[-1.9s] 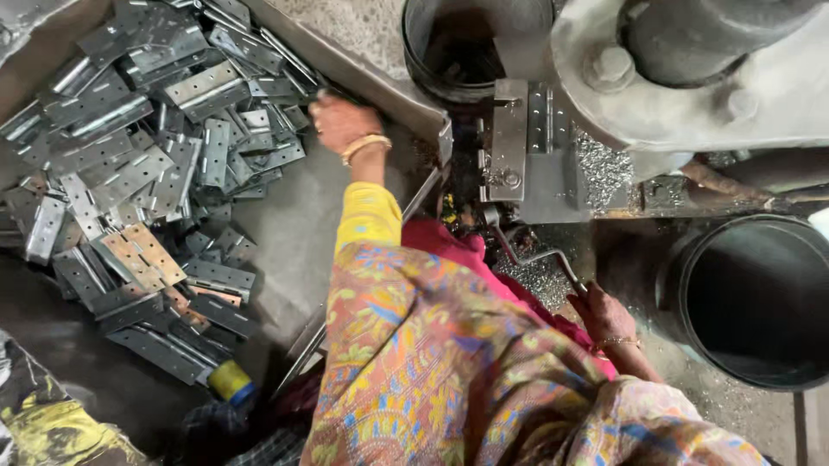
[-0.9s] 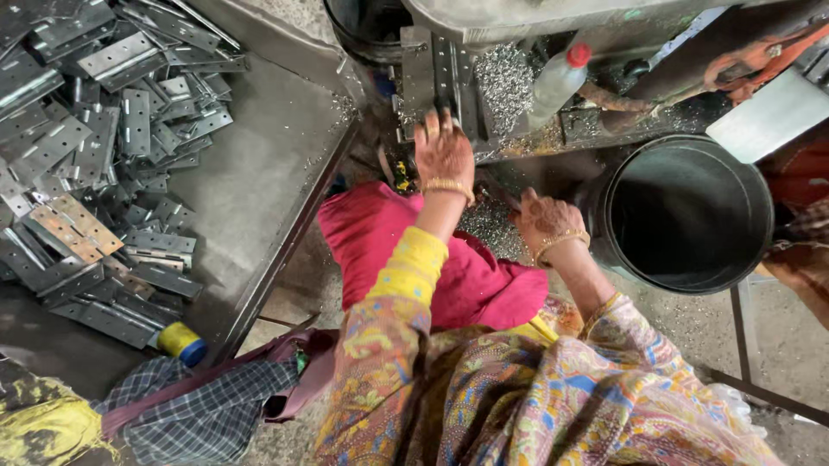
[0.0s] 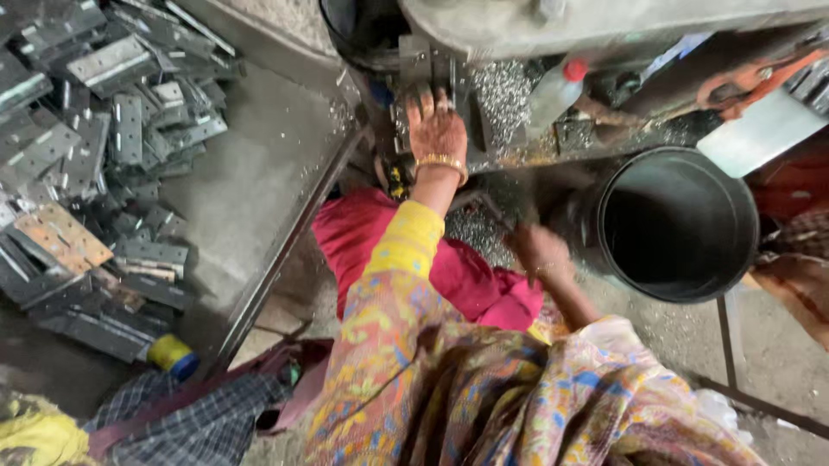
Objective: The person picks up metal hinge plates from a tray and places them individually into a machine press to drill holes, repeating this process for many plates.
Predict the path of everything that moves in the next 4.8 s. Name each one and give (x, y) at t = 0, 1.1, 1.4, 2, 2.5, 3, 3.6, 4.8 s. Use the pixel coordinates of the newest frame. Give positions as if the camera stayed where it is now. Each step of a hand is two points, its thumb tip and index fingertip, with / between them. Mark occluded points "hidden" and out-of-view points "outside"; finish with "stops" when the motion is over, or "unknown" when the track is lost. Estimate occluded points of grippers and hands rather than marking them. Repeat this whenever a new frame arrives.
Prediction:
bent metal lever handle: (488, 203) (488, 204) (490, 200) (488, 208) (487, 200) (486, 200) (488, 205) (502, 215)
steel hinge with holes: (444, 104) (460, 155) (479, 110) (445, 114) (452, 118) (448, 92) (453, 91) (454, 83)
left hand: (454, 127)/(446, 117) (479, 158)/(449, 124) (481, 127)/(485, 108) (460, 147)/(454, 143) (459, 142)/(449, 127) (449, 131)/(447, 125) (458, 122)/(453, 117) (242, 169)/(189, 131)
right hand: (505, 235)/(527, 237) (505, 234)/(521, 221) (500, 232)/(517, 219) (505, 242)/(521, 235) (505, 243)/(520, 238) (506, 244)/(526, 244) (497, 246)/(510, 243) (517, 254)/(537, 253)

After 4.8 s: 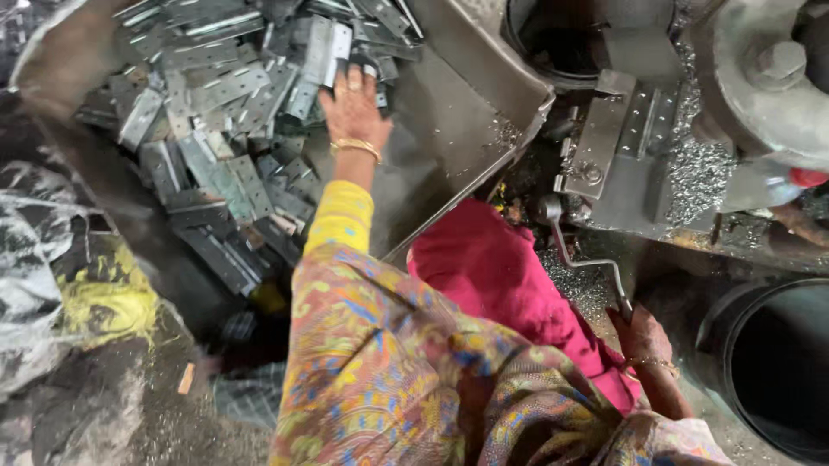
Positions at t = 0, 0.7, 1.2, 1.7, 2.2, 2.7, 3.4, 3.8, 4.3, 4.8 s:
bent metal lever handle: (605, 264) (604, 252) (603, 246) (606, 251) (606, 237) (619, 249) (598, 245) (605, 239) stops
steel hinge with holes: (649, 123) (649, 123) (649, 123) (649, 123) (649, 123) (649, 123) (655, 97) hidden hidden hidden
copper-tinted steel hinge: hidden hidden (351, 140) (413, 157) (547, 164) (610, 164) (622, 151) (639, 129) (634, 118) (636, 181)
shiny silver hinge: hidden hidden (407, 115) (438, 118) stops
left hand: (392, 121)/(366, 71) (270, 88)/(255, 64) (421, 141)/(407, 137) (413, 171)/(404, 149) (532, 154)/(536, 132) (608, 187)/(602, 173) (611, 168)/(610, 147) (617, 152)/(619, 133) (620, 139)/(618, 125) (627, 192)/(611, 154)
right hand: (606, 308)/(626, 317) (606, 303)/(627, 317) (607, 300)/(628, 304) (610, 301)/(630, 305) (613, 287)/(633, 287) (628, 287)/(647, 285) (601, 293)/(618, 292) (599, 289)/(616, 292) (612, 287)/(631, 294) (623, 289)/(644, 287)

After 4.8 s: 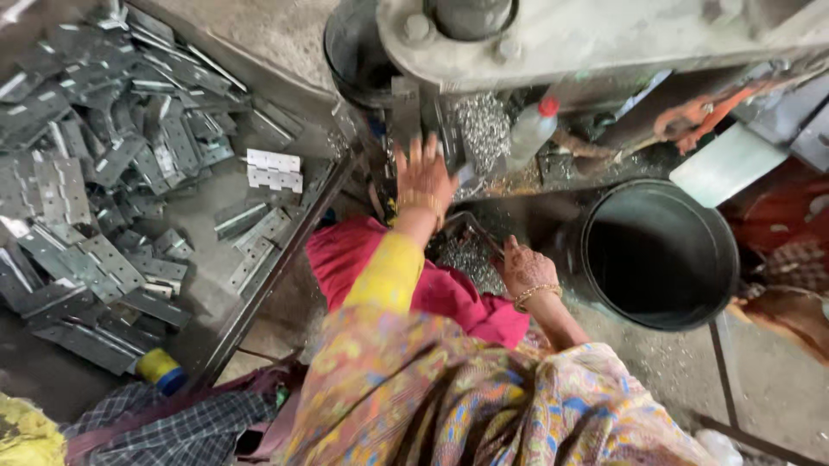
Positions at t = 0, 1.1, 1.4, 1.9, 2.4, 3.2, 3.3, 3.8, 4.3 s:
copper-tinted steel hinge: (453, 166) (442, 141) (437, 133) (433, 120) (434, 123) (429, 113) stops
shiny silver hinge: (275, 171) (275, 171) (275, 171) (275, 171) (275, 171) (275, 171) (275, 171) (226, 179) (255, 165)
left hand: (460, 176)/(436, 149) (442, 167)/(436, 152) (441, 158)/(436, 144) (436, 156)/(432, 148) (433, 156)/(428, 140) (422, 151)/(415, 127) (413, 163)/(413, 141) (267, 191)/(237, 175) (265, 188)/(261, 164)
right hand: (497, 255)/(513, 247) (490, 265)/(502, 256) (484, 263)/(498, 254) (484, 264)/(500, 262) (483, 256)/(499, 254) (473, 266)/(478, 263) (474, 268)/(491, 266) (495, 272)/(509, 263) (484, 263)/(497, 245)

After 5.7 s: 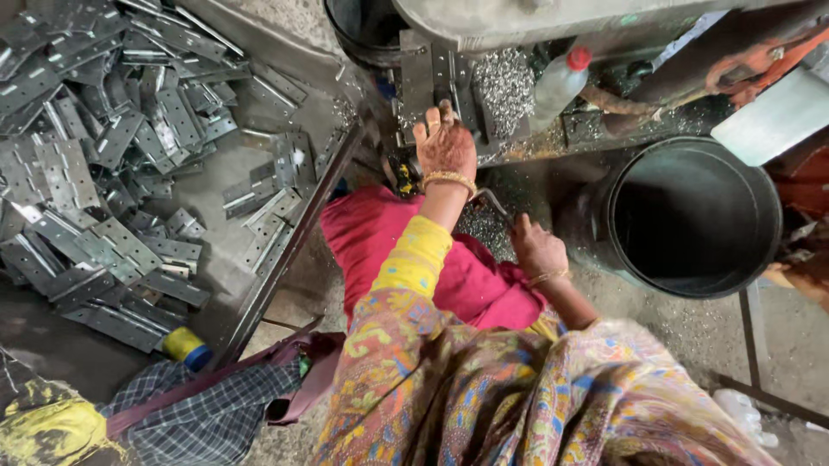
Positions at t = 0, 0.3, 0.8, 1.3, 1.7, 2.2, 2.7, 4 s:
shiny silver hinge: (447, 118) (447, 132) (444, 102) (444, 96) (443, 87) (468, 102) (445, 118) (442, 86)
left hand: (460, 135)/(454, 130) (453, 147)/(449, 138) (456, 133)/(450, 129) (447, 125)/(443, 121) (450, 118)/(444, 93) (486, 123)/(482, 114) (455, 146)/(448, 143) (447, 121)/(441, 112)
right hand: (512, 230)/(524, 223) (509, 230)/(522, 225) (497, 235)/(514, 229) (497, 242)/(515, 237) (498, 242)/(516, 236) (510, 232)/(528, 217) (525, 223)/(531, 208) (499, 240)/(515, 233)

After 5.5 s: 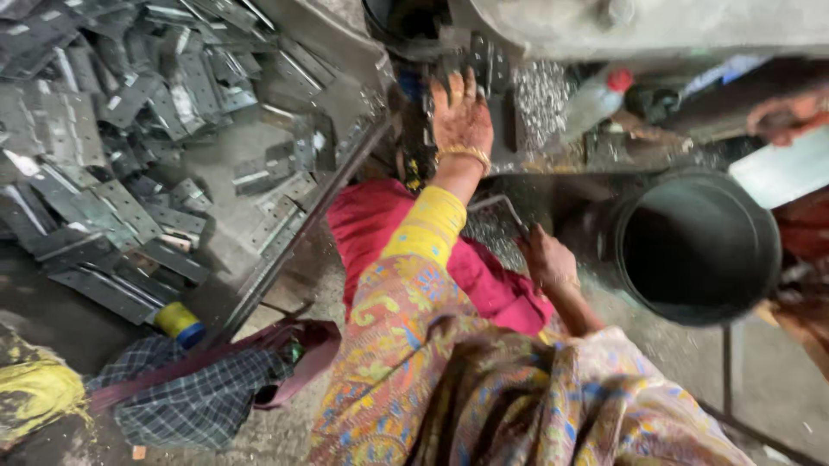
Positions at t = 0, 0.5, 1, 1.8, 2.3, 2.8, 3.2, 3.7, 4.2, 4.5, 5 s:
grey steel hinge: (311, 142) (311, 142) (316, 149) (486, 106) (485, 113) (489, 96) (489, 83) (484, 78) (493, 79) (489, 87) (501, 99)
left hand: (478, 109)/(472, 90) (428, 147)/(419, 122) (308, 154)/(292, 148) (493, 119)/(484, 105) (493, 120)/(483, 103) (486, 132)/(479, 118) (490, 119)/(482, 108) (484, 104)/(478, 98) (487, 107)/(483, 92) (490, 130)/(482, 102) (512, 103)/(499, 97)
right hand: (517, 241)/(532, 240) (516, 251)/(532, 248) (527, 256)/(544, 243) (548, 232)/(555, 210) (524, 233)/(540, 222) (518, 236)/(534, 234) (515, 238)/(532, 233) (525, 242)/(541, 241) (512, 245)/(529, 243) (522, 251)/(542, 238) (525, 234)/(546, 215)

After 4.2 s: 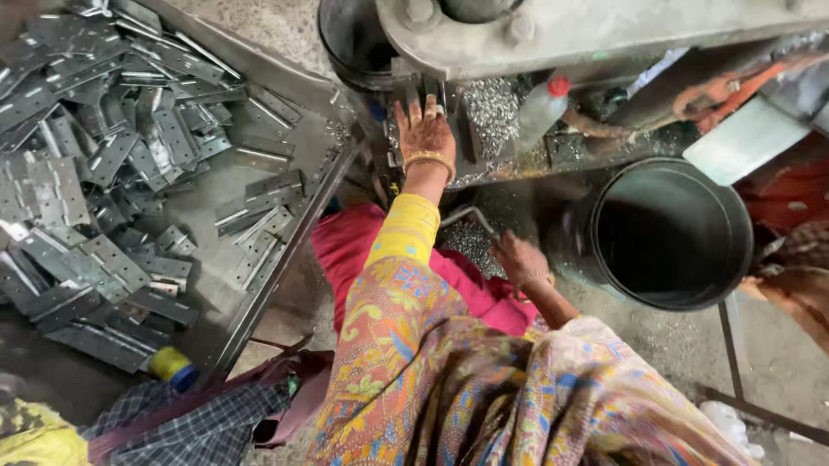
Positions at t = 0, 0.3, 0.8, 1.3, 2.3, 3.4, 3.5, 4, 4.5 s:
bent metal lever handle: (474, 211) (472, 209) (482, 205) (479, 204) (474, 205) (487, 205) (486, 206) (476, 192) (486, 209)
grey steel hinge: (437, 101) (433, 109) (446, 117) (437, 129) (434, 104) (434, 86) stops
grey steel hinge: (264, 227) (264, 227) (264, 227) (264, 227) (264, 227) (234, 220) (237, 221) (433, 134) (432, 129)
left hand: (441, 126)/(437, 113) (448, 146)/(437, 122) (464, 119)/(452, 115) (451, 158)/(444, 153) (446, 140)/(441, 139) (265, 213)/(257, 208) (264, 219)/(251, 208) (452, 152)/(448, 133) (451, 142)/(438, 126)
right hand: (491, 250)/(508, 246) (500, 254)/(517, 239) (496, 237)/(515, 216) (509, 230)/(519, 226) (499, 247)/(517, 240) (504, 247)/(519, 238) (505, 248)/(521, 242) (504, 237)/(516, 225) (508, 247)/(519, 234)

